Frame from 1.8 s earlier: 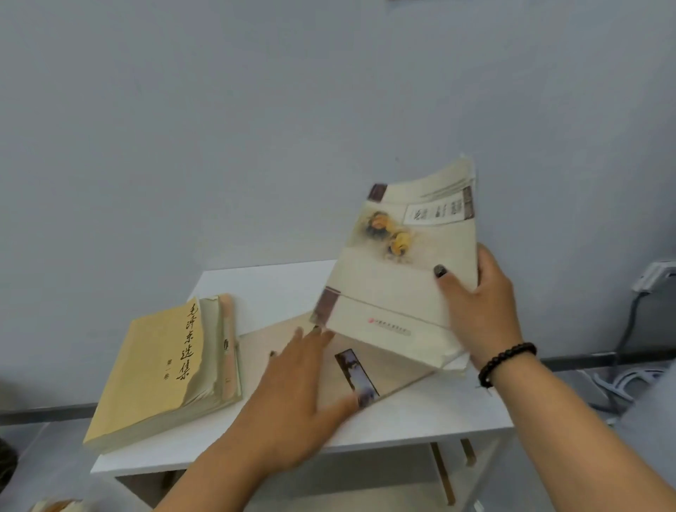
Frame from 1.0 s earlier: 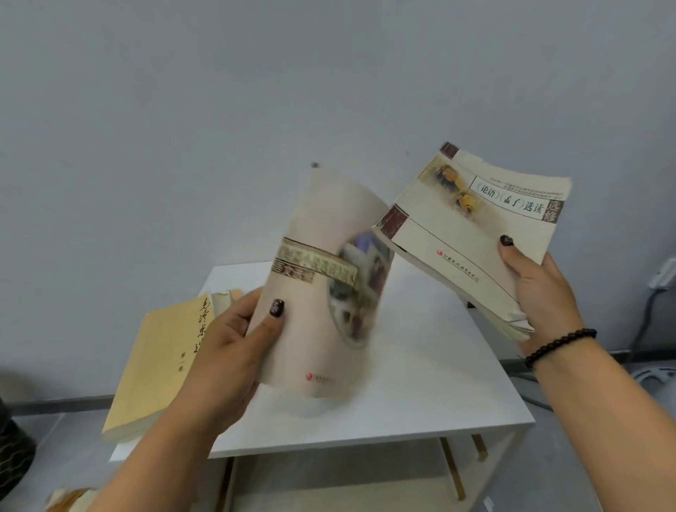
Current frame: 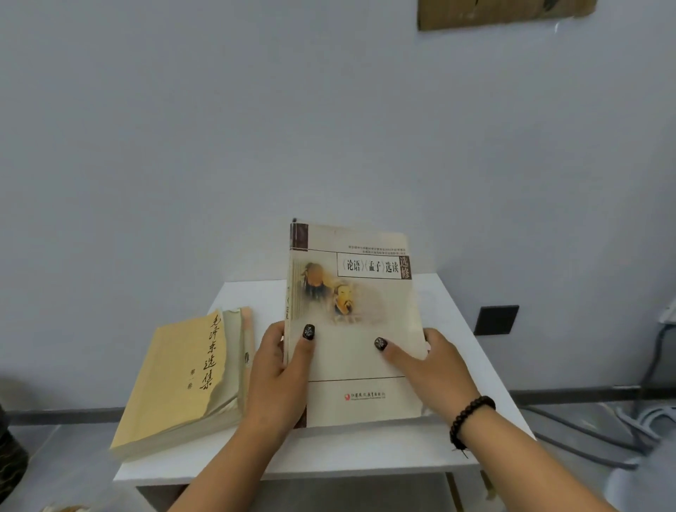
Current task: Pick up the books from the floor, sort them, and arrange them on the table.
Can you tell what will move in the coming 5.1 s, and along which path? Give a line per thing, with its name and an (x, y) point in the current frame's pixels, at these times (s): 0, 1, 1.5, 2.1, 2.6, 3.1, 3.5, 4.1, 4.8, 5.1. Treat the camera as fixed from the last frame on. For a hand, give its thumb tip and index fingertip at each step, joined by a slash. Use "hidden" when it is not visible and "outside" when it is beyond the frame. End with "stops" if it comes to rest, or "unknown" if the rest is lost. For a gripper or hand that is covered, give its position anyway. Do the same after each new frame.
cream textbook with two sages on the cover: (352, 322) (405, 313) (417, 289) (432, 329) (369, 221) (391, 244) (376, 229) (369, 424) hidden hidden
pink textbook with a round picture: (289, 296) (301, 308) (337, 309) (357, 301) (378, 330) (391, 348) (373, 329) (369, 341) (361, 356) (361, 356)
left hand: (314, 323)/(313, 324) (281, 310)/(280, 306) (307, 316)/(302, 312) (342, 336)/(311, 299) (364, 340)/(326, 315) (375, 362)/(335, 314) (364, 335)/(337, 323) (330, 342)/(324, 346) (309, 362)/(284, 341) (240, 403)/(263, 398)
right hand: (377, 342)/(396, 339) (462, 331)/(446, 333) (442, 320)/(426, 311) (415, 318)/(401, 317) (405, 336)/(404, 307) (440, 348)/(421, 302) (400, 343)/(396, 313) (382, 346)/(390, 345) (389, 349)/(409, 320) (271, 400)/(258, 397)

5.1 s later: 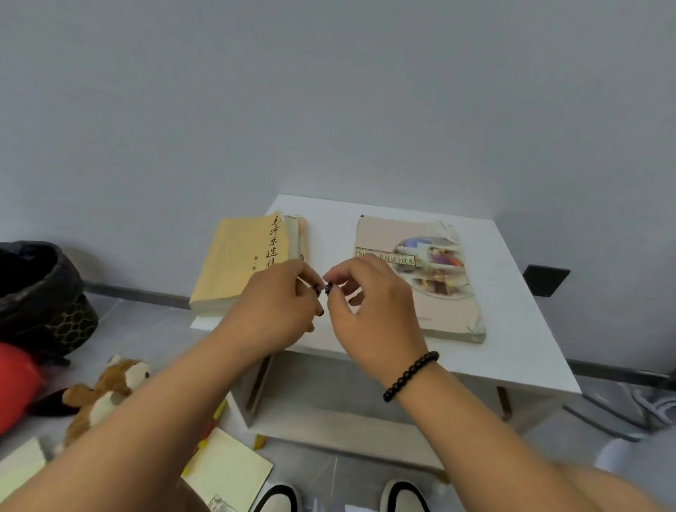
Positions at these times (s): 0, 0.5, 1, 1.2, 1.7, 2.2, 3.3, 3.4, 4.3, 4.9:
left hand: (303, 287)/(324, 287) (142, 372)/(151, 372) (38, 484)/(47, 478) outside outside outside outside outside outside outside
right hand: (333, 288)/(323, 282) (198, 383)/(181, 387) (108, 456)/(108, 452) (95, 469)/(114, 457) outside outside outside outside outside outside

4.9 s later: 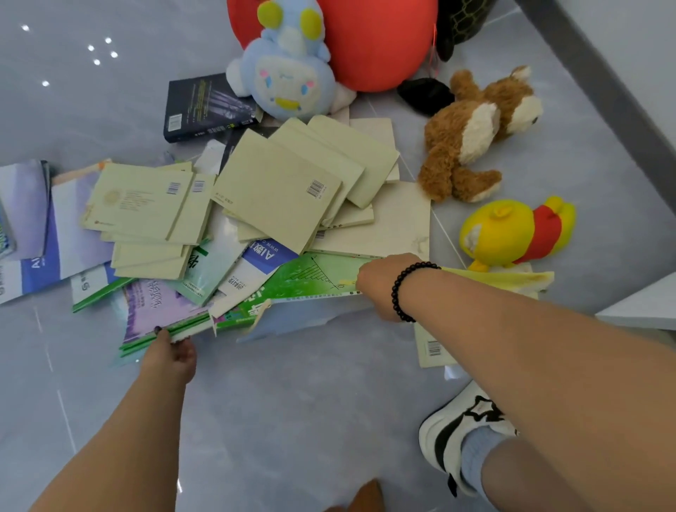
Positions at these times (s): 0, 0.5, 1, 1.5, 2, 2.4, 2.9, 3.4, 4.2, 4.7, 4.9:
bunch of large blue-white, green and yellow workbooks: (338, 290) (342, 295) (336, 287) (373, 248) (438, 264) (455, 236) (463, 272) (550, 324) hidden hidden hidden
bunch of green and teal workbooks: (174, 334) (166, 319) (158, 346) (317, 282) (365, 332) (379, 293) (390, 305) (439, 408) (439, 408) hidden hidden
beige poetry book with ink painting: (276, 191) (276, 191) (276, 191) (276, 191) (276, 191) (276, 191) (260, 185) (623, 155) hidden hidden hidden
lilac workbook: (156, 306) (143, 302) (252, 327) (228, 358) (228, 358) (228, 358) (228, 358) (228, 358) hidden hidden hidden
left hand: (170, 325)/(172, 325) (166, 303)/(157, 309) (133, 322)/(127, 328) (296, 225)/(292, 227) (413, 197)/(429, 208) (319, 230)/(313, 232) (272, 213)/(269, 204) (544, 302)/(453, 303) unknown
right hand: (387, 292)/(386, 295) (392, 284)/(391, 286) (393, 281)/(395, 286) (373, 258)/(411, 276) (451, 254)/(445, 253) (468, 216)/(485, 229) (438, 229)/(460, 248) (513, 251)/(571, 324) unknown

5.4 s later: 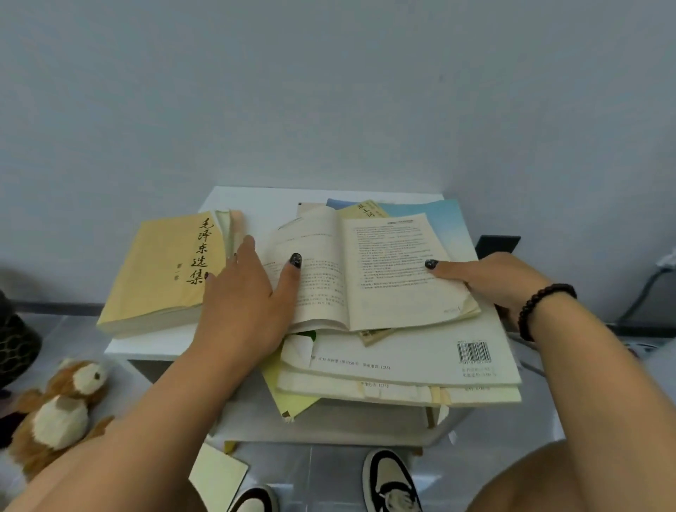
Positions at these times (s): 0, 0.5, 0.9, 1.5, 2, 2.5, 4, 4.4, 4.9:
beige poetry book with ink painting: (364, 212) (364, 212) (364, 212) (319, 230) (285, 206) (245, 183) (305, 264) stops
small pale yellow booklet with calligraphy title: (359, 272) (398, 274) (396, 275) (382, 253) (348, 228) (310, 223) (152, 219) (127, 274) (147, 268)
left hand: (292, 256)/(250, 228) (431, 301)/(392, 219) (411, 285)/(333, 216) (345, 268)/(299, 246) (328, 245)/(321, 216) (262, 224)/(271, 219) (77, 248)/(114, 254) (86, 283)/(98, 278) (131, 288)/(119, 268)
right hand: (422, 264)/(435, 281) (434, 265)/(447, 291) (432, 227)/(442, 272) (416, 271)/(406, 245) (411, 242)/(413, 215) (378, 277)/(366, 232) (238, 275)/(223, 225) (186, 298)/(182, 281) (223, 291)/(206, 283)

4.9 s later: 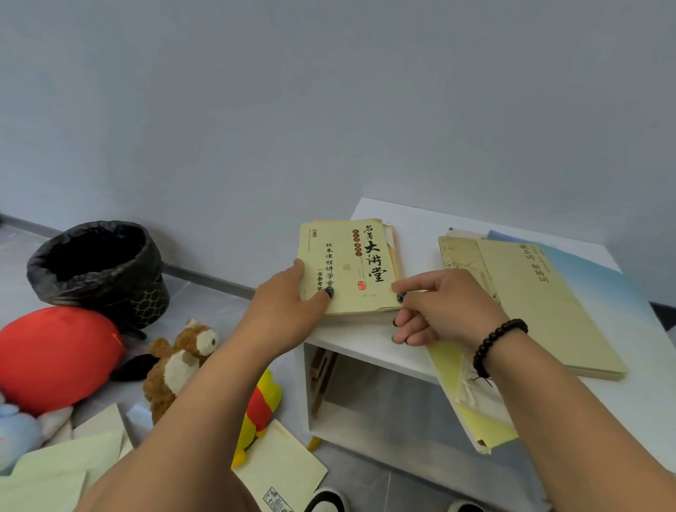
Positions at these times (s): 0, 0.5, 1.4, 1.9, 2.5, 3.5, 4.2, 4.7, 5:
beige poetry book with ink painting: (528, 301) (528, 301) (528, 301) (528, 301) (528, 301) (528, 301) (572, 319) (572, 279) (620, 212)
small pale yellow booklet with calligraphy title: (346, 266) (354, 263) (351, 259) (325, 248) (334, 259) (344, 264) stops
left hand: (327, 280)/(309, 259) (329, 282)/(326, 270) (328, 268)/(325, 249) (285, 248)/(294, 240) (302, 265)/(313, 261) (401, 267)/(402, 234) (552, 313)/(557, 316) (502, 303)/(515, 254) (497, 270)/(517, 213)
right hand: (407, 302)/(388, 290) (413, 291)/(397, 276) (418, 278)/(395, 248) (409, 269)/(402, 241) (392, 233)/(388, 249) (500, 264)/(502, 249) (605, 336)/(607, 298) (596, 332)/(596, 291) (625, 288)/(631, 249)

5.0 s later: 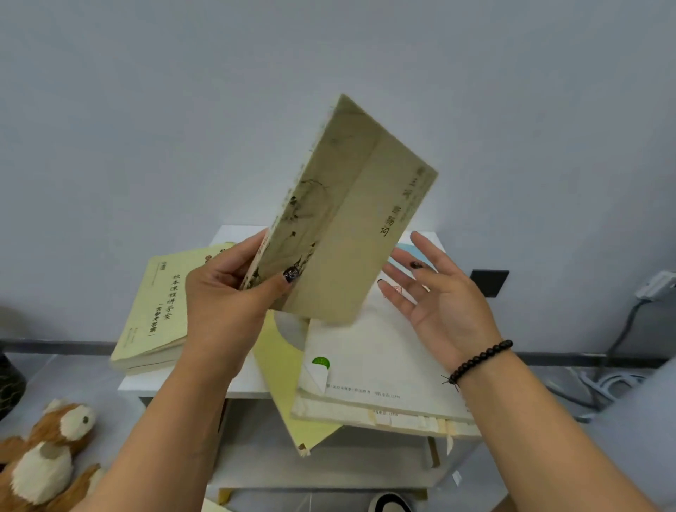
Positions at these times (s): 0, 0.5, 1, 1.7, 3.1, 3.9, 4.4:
bunch of large blue-white, green and yellow workbooks: (380, 343) (380, 343) (380, 343) (380, 343) (380, 343) (400, 327) (390, 346)
beige poetry book with ink painting: (338, 216) (336, 275) (345, 200) (219, 210) (161, 298) stops
left hand: (294, 279)/(284, 227) (269, 285)/(294, 270) (304, 260)/(306, 262) (179, 241)/(190, 234) (187, 299)/(166, 262) (340, 323)/(336, 291) (317, 282)/(324, 274)
right hand: (405, 271)/(405, 238) (406, 272)/(396, 270) (430, 247)/(436, 229) (315, 226)/(265, 252) (248, 319)/(237, 315) (327, 409)/(349, 323) (360, 365)/(374, 376)

